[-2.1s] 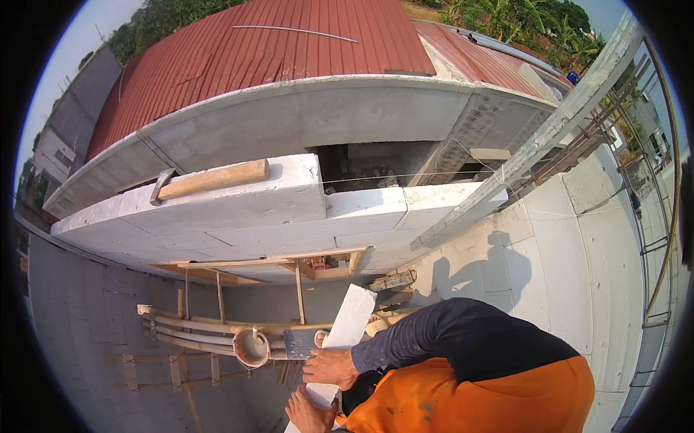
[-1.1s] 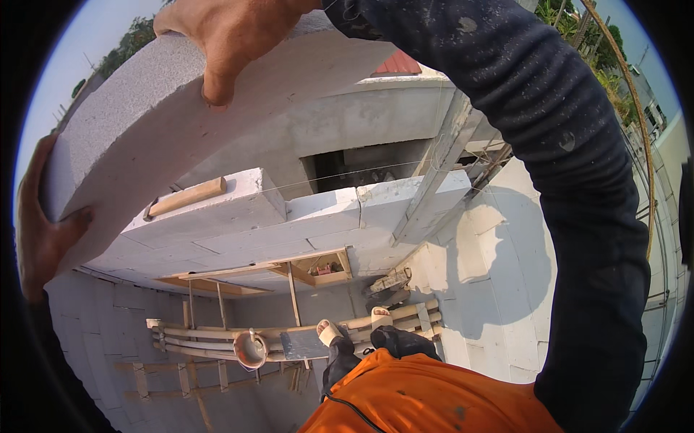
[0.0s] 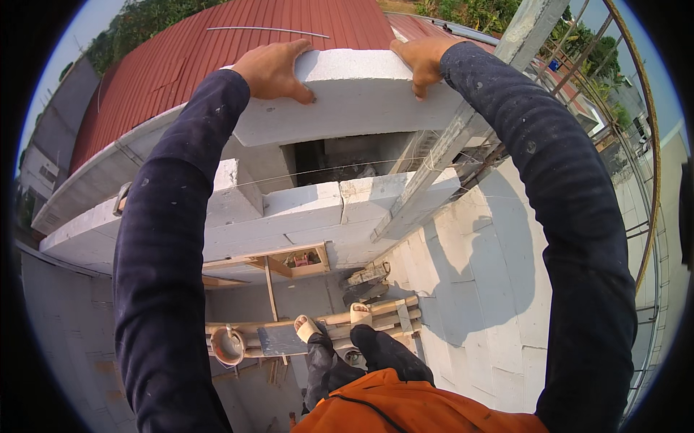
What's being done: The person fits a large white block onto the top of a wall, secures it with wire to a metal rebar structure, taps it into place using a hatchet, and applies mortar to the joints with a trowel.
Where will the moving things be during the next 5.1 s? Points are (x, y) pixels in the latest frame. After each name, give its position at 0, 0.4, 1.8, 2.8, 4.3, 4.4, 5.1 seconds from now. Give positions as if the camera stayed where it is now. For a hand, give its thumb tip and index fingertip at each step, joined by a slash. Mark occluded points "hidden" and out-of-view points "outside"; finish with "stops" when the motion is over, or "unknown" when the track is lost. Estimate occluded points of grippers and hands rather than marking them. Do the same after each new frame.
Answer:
large white block: (352, 95) (336, 120) (143, 241) (269, 348) (263, 343) stops
orange mortar bucket: (228, 345) (228, 345) (228, 345) (228, 345) (225, 347) (225, 348) (282, 311)
wooden-handled trowel: (230, 339) (230, 339) (230, 339) (230, 339) (229, 339) (230, 340) (297, 312)
left hand: (306, 101)/(305, 50) (299, 131)/(298, 83) unknown
right hand: (423, 96)/(399, 53) (412, 121)/(390, 78) (204, 166)/(116, 101) (278, 338)/(265, 341) (279, 330)/(262, 312) (258, 329)/(243, 310) (305, 324)/(313, 313)

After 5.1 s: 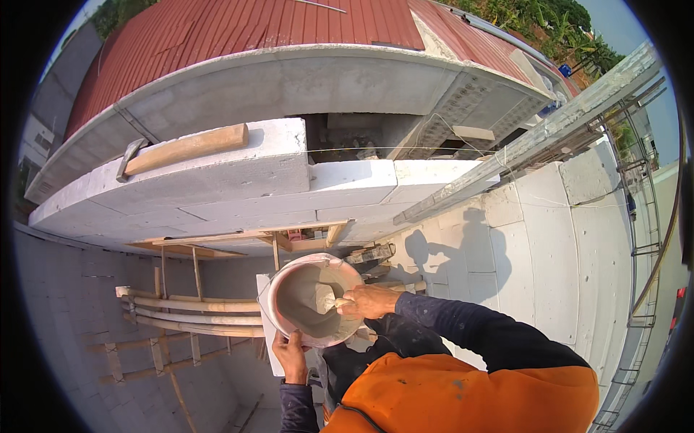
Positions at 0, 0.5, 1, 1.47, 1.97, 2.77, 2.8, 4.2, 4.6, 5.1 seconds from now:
orange mortar bucket: (317, 300) (387, 265) (358, 261) (329, 299) (325, 301) (332, 304) (335, 303) (311, 315) (313, 310) (318, 306)
wooden-handled trowel: (334, 301) (424, 268) (413, 202) (386, 176) (438, 181) (428, 183) (429, 182) (407, 174) (392, 191) (429, 197)
left hand: (297, 329)/(297, 321) (350, 289)/(351, 278) (328, 293)/(327, 282) (306, 331)/(305, 321) (301, 333)/(301, 325) (307, 334)/(308, 325) (308, 334)/(308, 326) (291, 346)/(290, 339) (292, 342)/(291, 333) (295, 337)/(294, 329)
right hand: (342, 314)/(346, 301) (443, 295)/(439, 278) (445, 225)/(436, 215) (414, 195)/(411, 178) (458, 215)/(459, 199) (448, 211)/(448, 195) (447, 210)/(447, 193) (434, 199)/(423, 182) (412, 218)/(408, 200) (443, 224)/(439, 217)

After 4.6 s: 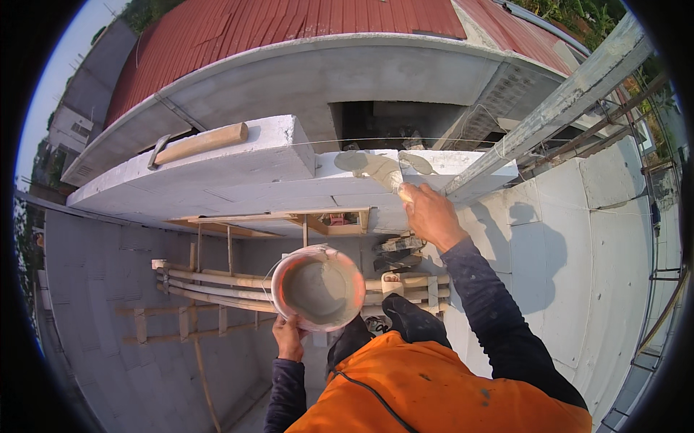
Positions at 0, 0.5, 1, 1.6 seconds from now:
wooden-handled trowel: (393, 179) (438, 186) (383, 198) (451, 236)
right hand: (409, 205)/(406, 187) (449, 213)/(448, 207) (401, 228)/(399, 208) (466, 257)/(465, 247)

